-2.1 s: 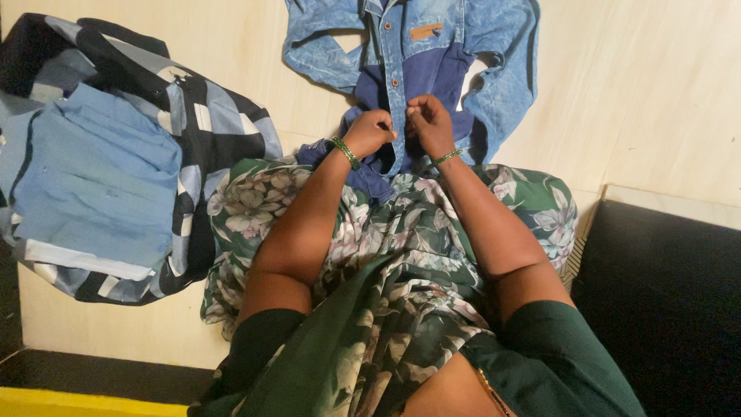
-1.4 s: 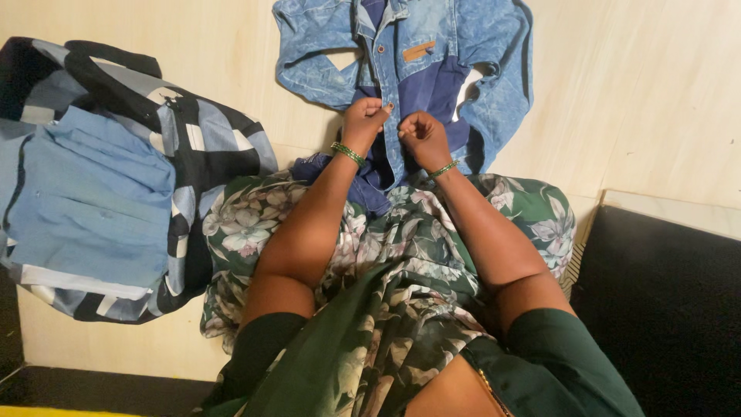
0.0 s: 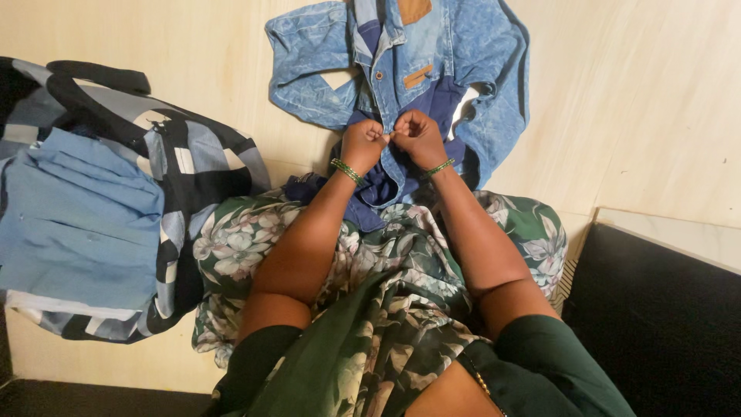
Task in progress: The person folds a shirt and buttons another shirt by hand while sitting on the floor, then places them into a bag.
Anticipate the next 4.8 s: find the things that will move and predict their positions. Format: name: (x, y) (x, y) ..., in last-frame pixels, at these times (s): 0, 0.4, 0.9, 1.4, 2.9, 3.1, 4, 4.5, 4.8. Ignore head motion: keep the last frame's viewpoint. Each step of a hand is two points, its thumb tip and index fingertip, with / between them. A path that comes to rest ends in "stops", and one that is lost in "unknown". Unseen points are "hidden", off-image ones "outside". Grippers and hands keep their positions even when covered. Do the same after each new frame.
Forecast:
left hand: (388, 138)/(383, 137) (388, 135)/(384, 133) (384, 136)/(378, 134) (384, 134)/(381, 133) (375, 114)/(366, 100) (368, 114)/(360, 100) (387, 132)/(385, 132) stops
right hand: (393, 135)/(397, 130) (395, 129)/(398, 127) (391, 128)/(394, 124) (391, 130)/(394, 119) (388, 144)/(393, 129) (386, 164)/(388, 150) (393, 130)/(397, 122) (390, 130)/(396, 124) (390, 132)/(398, 130)

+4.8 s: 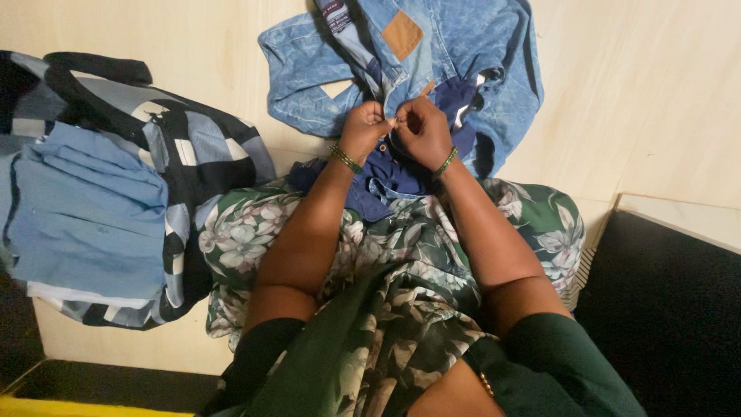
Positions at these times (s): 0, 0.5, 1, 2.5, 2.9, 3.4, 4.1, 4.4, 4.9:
light blue denim and navy shirt: (399, 93) (400, 93) (400, 95) (399, 94) (398, 90) (398, 99) (406, 101) (401, 107) (413, 122)
left hand: (394, 121)/(391, 118) (396, 121)/(390, 125) (396, 123)/(394, 124) (392, 120)/(389, 122) (391, 119)/(385, 120) (386, 110)/(380, 101) (386, 117)/(379, 114) (351, 114)/(341, 107) (301, 105)/(297, 94)
right hand: (394, 121)/(403, 120) (395, 120)/(402, 118) (394, 123)/(403, 118) (399, 122)/(400, 117) (389, 134)/(392, 110) (442, 99)/(443, 89) (469, 100)/(495, 69) (453, 120)/(483, 101) (566, 117)/(564, 100)

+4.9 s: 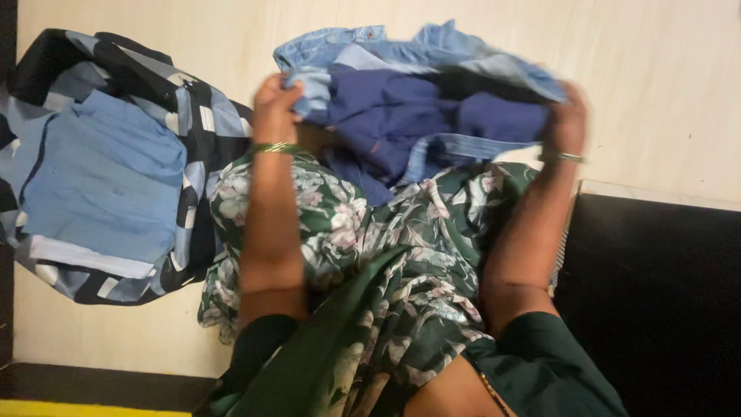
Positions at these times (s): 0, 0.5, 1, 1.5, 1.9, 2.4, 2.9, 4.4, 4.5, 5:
light blue denim and navy shirt: (408, 104) (386, 59) (386, 64) (383, 72) stops
left hand: (299, 86)/(296, 75) (280, 5)/(255, 5) (361, 124)/(344, 86) (353, 104)/(335, 75) (409, 120)/(400, 118) (405, 122)/(399, 115) stops
right hand: (551, 101)/(549, 85) outside (422, 131)/(432, 105) (452, 120)/(463, 118) (412, 160)/(414, 152) (415, 119)/(418, 117) (414, 116)/(418, 114) (411, 121)/(415, 104) (412, 122)/(416, 101) (410, 121)/(412, 113)

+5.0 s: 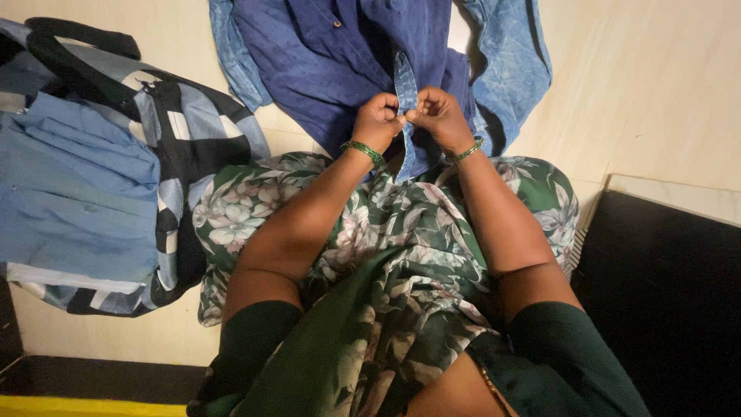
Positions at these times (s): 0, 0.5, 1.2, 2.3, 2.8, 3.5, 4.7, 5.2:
light blue denim and navy shirt: (380, 64) (378, 61) (383, 51) (385, 48) (383, 49) (366, 45) (364, 76) (364, 77)
left hand: (405, 119)/(403, 107) (407, 114)/(404, 106) (408, 116)/(406, 109) (380, 101)/(366, 77) (374, 108)/(360, 73) (386, 125)/(383, 100) (365, 130)/(365, 125) (352, 130)/(346, 117)
right hand: (408, 114)/(411, 105) (411, 113)/(416, 105) (411, 119)/(416, 112) (455, 88)/(468, 75) (425, 114)/(438, 81) (441, 86)/(456, 64) (435, 101)/(435, 99) (409, 114)/(415, 104)

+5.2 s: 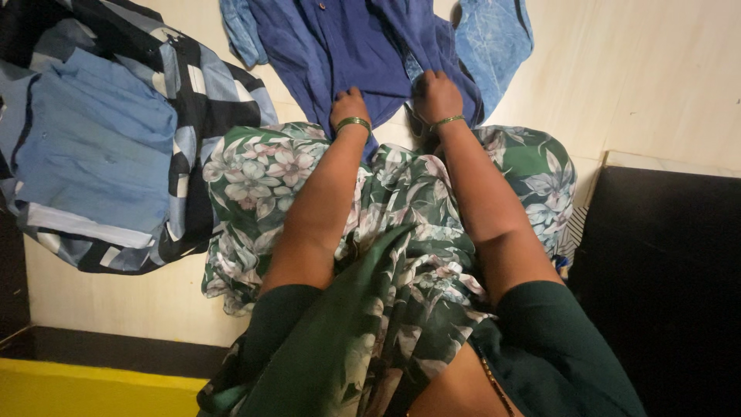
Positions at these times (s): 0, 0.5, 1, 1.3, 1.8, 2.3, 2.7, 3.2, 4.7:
light blue denim and navy shirt: (373, 51) (375, 46) (375, 38) (374, 32) (375, 45) stops
left hand: (358, 108)/(352, 94) (365, 103)/(348, 93) (363, 104)/(355, 90) (360, 104)/(352, 93) (384, 89)/(379, 81) (393, 93)/(392, 86) (394, 93)/(394, 91) (396, 89)/(394, 88) (397, 87)/(395, 85)
right hand: (418, 91)/(425, 81) (436, 78)/(436, 75) (431, 82)/(425, 77) (424, 81)/(422, 78) (420, 85)/(418, 81) (399, 92)/(400, 87) (400, 91)/(400, 87) (404, 88)/(407, 65) (404, 87)/(406, 73)

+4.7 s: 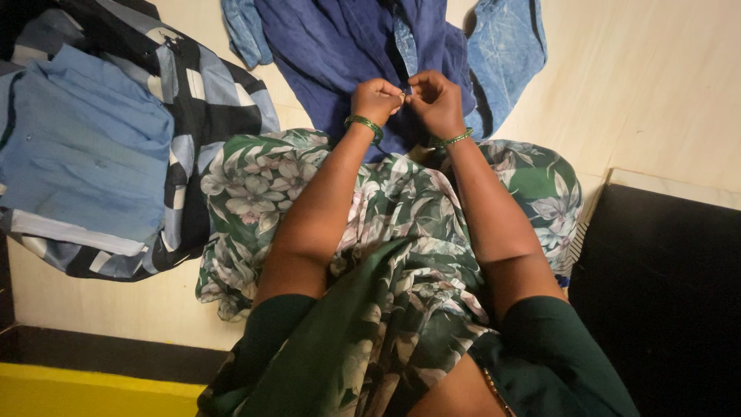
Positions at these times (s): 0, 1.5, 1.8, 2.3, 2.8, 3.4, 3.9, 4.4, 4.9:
light blue denim and navy shirt: (380, 56) (382, 52) (382, 53) (385, 51) (390, 53) (392, 55) (389, 43) (392, 36) (389, 27)
left hand: (402, 97)/(400, 95) (403, 103)/(391, 107) (406, 103)/(395, 103) (412, 104)/(405, 99) (427, 139)/(418, 131) (423, 155)/(413, 150) (414, 124)/(403, 126) (406, 107)/(399, 108) (376, 61)/(358, 47)
right hand: (409, 98)/(412, 84) (405, 108)/(404, 98) (415, 103)/(415, 98) (424, 101)/(422, 99) (426, 86)/(432, 82) (425, 95)/(437, 70) (416, 105)/(426, 89) (417, 112)/(425, 84) (402, 86)/(396, 61)

